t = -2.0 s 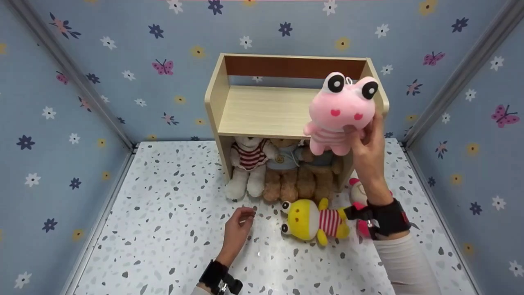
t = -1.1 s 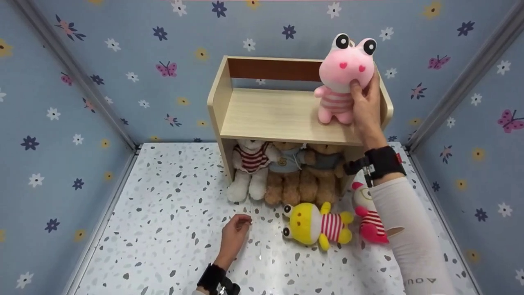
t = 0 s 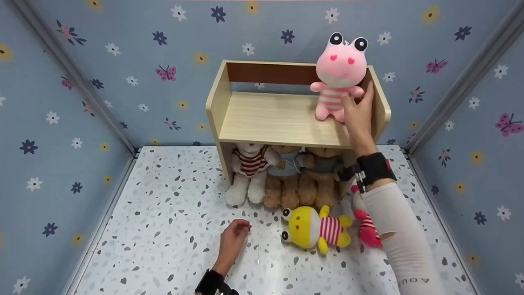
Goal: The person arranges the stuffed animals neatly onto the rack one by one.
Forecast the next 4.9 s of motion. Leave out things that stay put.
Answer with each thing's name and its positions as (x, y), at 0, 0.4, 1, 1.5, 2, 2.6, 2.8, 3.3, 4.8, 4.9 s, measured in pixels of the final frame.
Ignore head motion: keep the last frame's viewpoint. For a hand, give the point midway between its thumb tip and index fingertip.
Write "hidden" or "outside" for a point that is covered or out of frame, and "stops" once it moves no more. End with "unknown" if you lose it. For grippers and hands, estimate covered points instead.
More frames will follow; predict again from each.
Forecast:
yellow frog plush: (316, 229) (316, 229) (316, 229) (316, 229) (316, 229) (315, 228) (316, 229) (315, 230) (295, 212) (293, 212)
left hand: (243, 221) (245, 220) (248, 217) (247, 216) (247, 216) (247, 217) (247, 217) (247, 217) (271, 202) (272, 200)
right hand: (350, 79) (350, 104) (354, 141) (328, 178) (309, 197) (299, 208) (299, 210) (298, 211) (301, 193) (299, 193)

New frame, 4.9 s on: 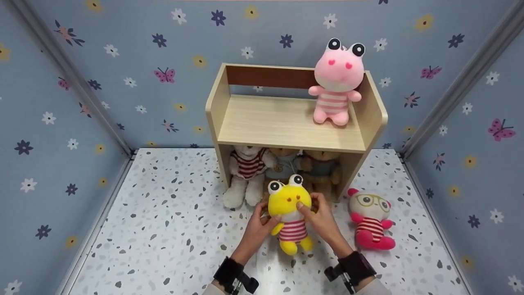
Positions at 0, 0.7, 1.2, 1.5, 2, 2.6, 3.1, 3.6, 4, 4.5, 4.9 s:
yellow frog plush: (291, 215) (283, 211) (283, 206) (284, 204) (292, 190) (300, 154) (302, 111) (296, 92) (297, 87) (294, 86) (294, 84)
left hand: (269, 203) (265, 195) (266, 190) (263, 189) (254, 196) (260, 214) (260, 220) (259, 223) stops
right hand: (296, 196) (292, 199) (285, 208) (288, 206) (296, 193) (302, 159) (304, 117) (299, 99) (300, 94) stops

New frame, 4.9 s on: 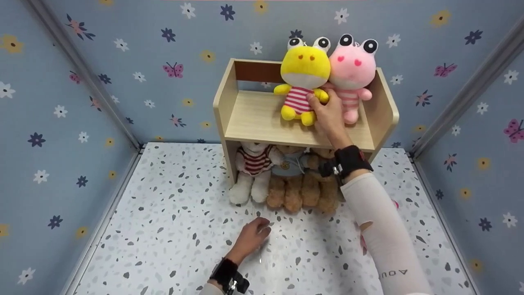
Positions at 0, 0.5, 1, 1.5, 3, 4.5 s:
white and pink panda plush with glasses: (363, 240) (363, 240) (363, 240) (363, 240) (379, 219) (382, 214)
left hand: (264, 222) (264, 221) (265, 221) (265, 222) (264, 222) (274, 218)
right hand: (307, 88) (318, 99) (334, 131) (361, 161) (384, 197) (393, 197)

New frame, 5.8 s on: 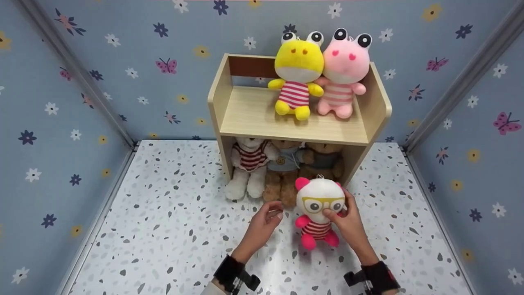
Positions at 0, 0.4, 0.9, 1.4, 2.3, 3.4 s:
white and pink panda plush with glasses: (319, 213) (300, 213) (289, 213) (285, 208) (283, 186) (252, 67)
left hand: (276, 205) (276, 194) (273, 194) (267, 189) (270, 188) (233, 76)
right hand: (326, 194) (306, 192) (299, 195) (287, 215) (291, 202) (302, 204)

